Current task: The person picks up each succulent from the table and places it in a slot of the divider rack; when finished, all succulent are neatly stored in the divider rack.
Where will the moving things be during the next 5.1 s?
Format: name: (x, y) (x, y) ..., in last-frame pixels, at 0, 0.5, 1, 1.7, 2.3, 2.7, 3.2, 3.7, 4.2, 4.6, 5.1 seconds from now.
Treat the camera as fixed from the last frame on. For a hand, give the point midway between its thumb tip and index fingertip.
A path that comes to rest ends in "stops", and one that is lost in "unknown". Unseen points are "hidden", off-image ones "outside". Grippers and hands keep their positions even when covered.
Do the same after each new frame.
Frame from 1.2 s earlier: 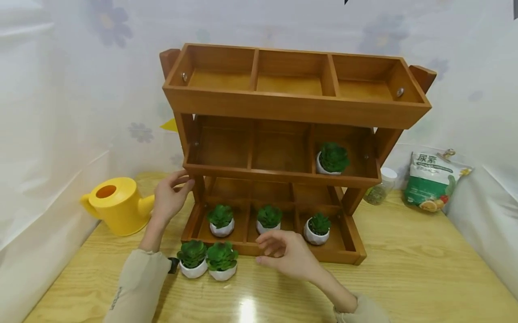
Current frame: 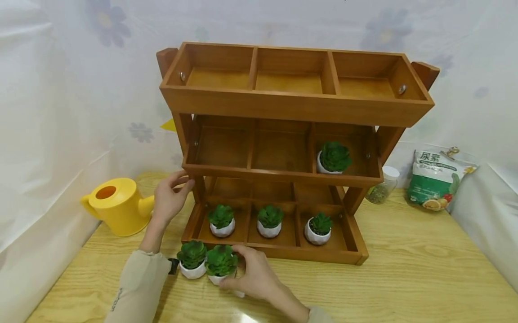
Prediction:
green succulent in white pot: (222, 265) (227, 268) (227, 269) (232, 264) (254, 219) (264, 183) (272, 158) (275, 143) (270, 139) (271, 140) (272, 149)
right hand: (224, 268) (225, 269) (225, 271) (231, 265) (253, 219) (264, 185) (275, 154) (279, 137) (272, 132) (275, 140) (276, 149)

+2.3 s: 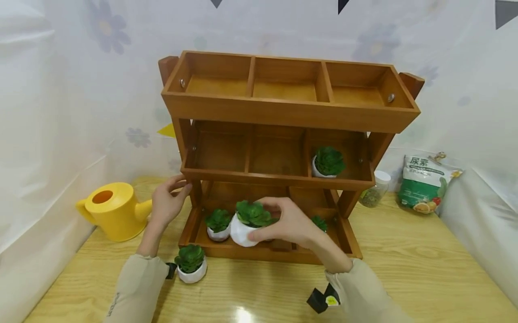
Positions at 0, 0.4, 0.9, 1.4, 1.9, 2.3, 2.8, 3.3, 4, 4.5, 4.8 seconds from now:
green succulent in white pot: (251, 223) (261, 187) (269, 162) (271, 148) (266, 144) (268, 145) (269, 154) (269, 159) stops
right hand: (251, 222) (262, 188) (272, 159) (275, 142) (269, 138) (271, 145) (272, 154) (283, 160) (261, 212) (217, 267) (209, 264)

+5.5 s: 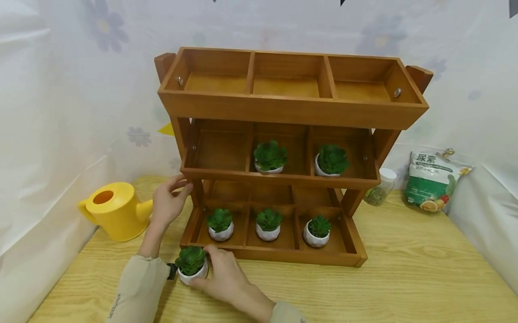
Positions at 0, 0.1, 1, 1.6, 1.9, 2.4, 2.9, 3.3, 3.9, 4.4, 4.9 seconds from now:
green succulent in white pot: (192, 265) (192, 265) (195, 266) (199, 267) (197, 264) (215, 224) (225, 180) (223, 154) (208, 139) (217, 139) (214, 139)
right hand: (196, 267) (196, 268) (196, 271) (199, 269) (201, 260) (220, 220) (230, 175) (229, 149) (209, 134) (220, 136) (217, 137)

